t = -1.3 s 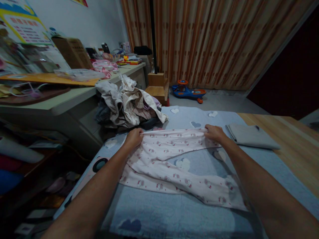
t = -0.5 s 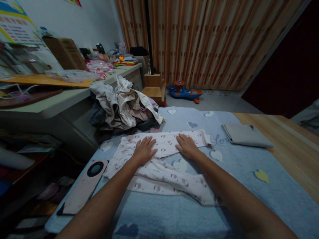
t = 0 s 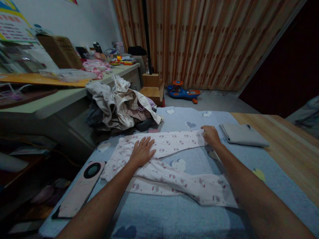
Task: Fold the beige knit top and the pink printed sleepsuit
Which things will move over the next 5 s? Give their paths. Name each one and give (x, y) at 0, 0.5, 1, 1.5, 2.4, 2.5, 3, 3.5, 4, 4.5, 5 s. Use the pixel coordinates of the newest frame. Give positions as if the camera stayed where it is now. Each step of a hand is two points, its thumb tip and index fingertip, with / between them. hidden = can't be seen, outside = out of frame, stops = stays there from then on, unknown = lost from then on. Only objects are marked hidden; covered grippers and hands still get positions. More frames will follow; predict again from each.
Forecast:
left hand: (154, 150)/(154, 141) (154, 150)/(154, 141) (154, 150)/(154, 141) (154, 150)/(154, 141) (150, 147)/(149, 140) (147, 146)/(146, 139) (133, 153)/(137, 148) (133, 163)/(135, 165) (134, 163)/(137, 162) (133, 161)/(135, 162) (130, 160)/(131, 163)
right hand: (204, 132)/(201, 128) (204, 134)/(204, 135) (210, 128)/(210, 124) (189, 140)/(193, 133) (180, 144)/(184, 137) (181, 144)/(184, 137) (181, 144)/(184, 137) (181, 144)/(184, 137) (181, 144)/(184, 137) (164, 146)/(164, 137) (162, 148)/(163, 139)

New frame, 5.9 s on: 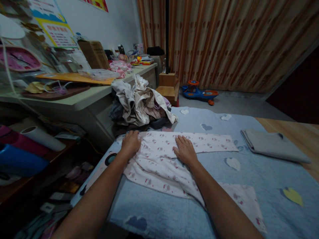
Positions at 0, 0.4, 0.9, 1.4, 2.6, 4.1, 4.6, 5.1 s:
left hand: (140, 138)/(138, 133) (142, 137)/(139, 132) (140, 136)/(137, 135) (137, 139)/(141, 138) (155, 142)/(150, 135) (171, 145)/(167, 135) (175, 140)/(166, 134) (174, 142)/(167, 133)

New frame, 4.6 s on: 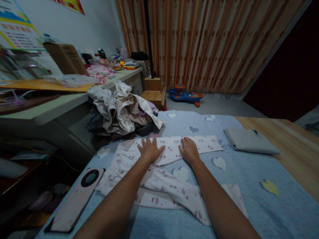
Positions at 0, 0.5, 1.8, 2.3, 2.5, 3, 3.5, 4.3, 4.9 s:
right hand: (180, 146)/(181, 141) (185, 144)/(189, 137) (196, 142)/(198, 135) (199, 141)/(203, 135) (200, 142)/(204, 137) (194, 144)/(192, 138) (198, 141)/(199, 137) (194, 143)/(194, 138) (184, 146)/(184, 140)

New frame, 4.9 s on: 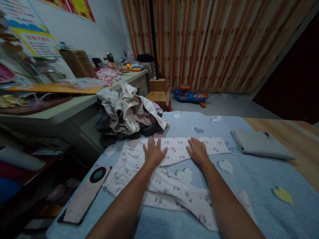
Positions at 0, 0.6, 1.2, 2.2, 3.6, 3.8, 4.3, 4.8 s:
left hand: (166, 148)/(159, 140) (151, 148)/(145, 141) (142, 145)/(138, 138) (137, 142)/(133, 133) (146, 148)/(149, 141) (149, 153)/(148, 146) (147, 149)/(144, 143) (145, 153)/(140, 145)

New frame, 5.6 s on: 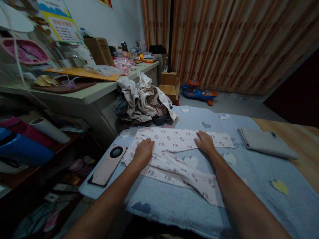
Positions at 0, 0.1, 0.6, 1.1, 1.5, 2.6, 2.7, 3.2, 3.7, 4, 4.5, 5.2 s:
left hand: (149, 148)/(153, 144) (149, 151)/(154, 145) (148, 160)/(152, 152) (137, 173)/(147, 168) (138, 169)/(143, 170) (140, 179)/(144, 181) (142, 179)/(145, 181) (175, 187)/(180, 179) (173, 162)/(178, 161) (169, 151)/(172, 151) (170, 148)/(174, 145) (181, 161)/(184, 159)
right hand: (197, 139)/(196, 134) (199, 140)/(197, 136) (223, 171)/(222, 168) (241, 179)/(247, 182) (249, 172)/(253, 173) (259, 186)/(254, 172) (259, 185)/(256, 172) (211, 189)/(208, 187) (211, 185)/(207, 183) (207, 185)/(203, 181) (207, 185)/(204, 179) (209, 178)/(207, 177)

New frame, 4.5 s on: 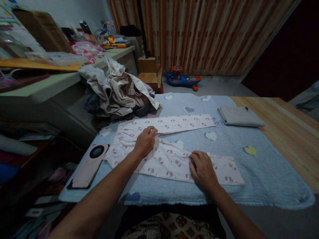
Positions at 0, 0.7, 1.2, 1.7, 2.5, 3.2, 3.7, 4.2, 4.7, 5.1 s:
left hand: (154, 137)/(158, 133) (167, 146)/(169, 145) (163, 145)/(168, 140) (169, 162)/(171, 150) (150, 167)/(150, 152) (133, 165)/(131, 153) (124, 158)/(120, 155) (142, 154)/(142, 145) (131, 136)/(132, 135) (136, 126)/(135, 122)
right hand: (192, 163)/(188, 159) (194, 156)/(192, 156) (217, 157)/(216, 158) (219, 153)/(217, 147) (209, 161)/(213, 149) (182, 163)/(180, 150) (168, 168)/(162, 155) (172, 165)/(168, 151) (168, 161)/(163, 151) (153, 160)/(150, 150)

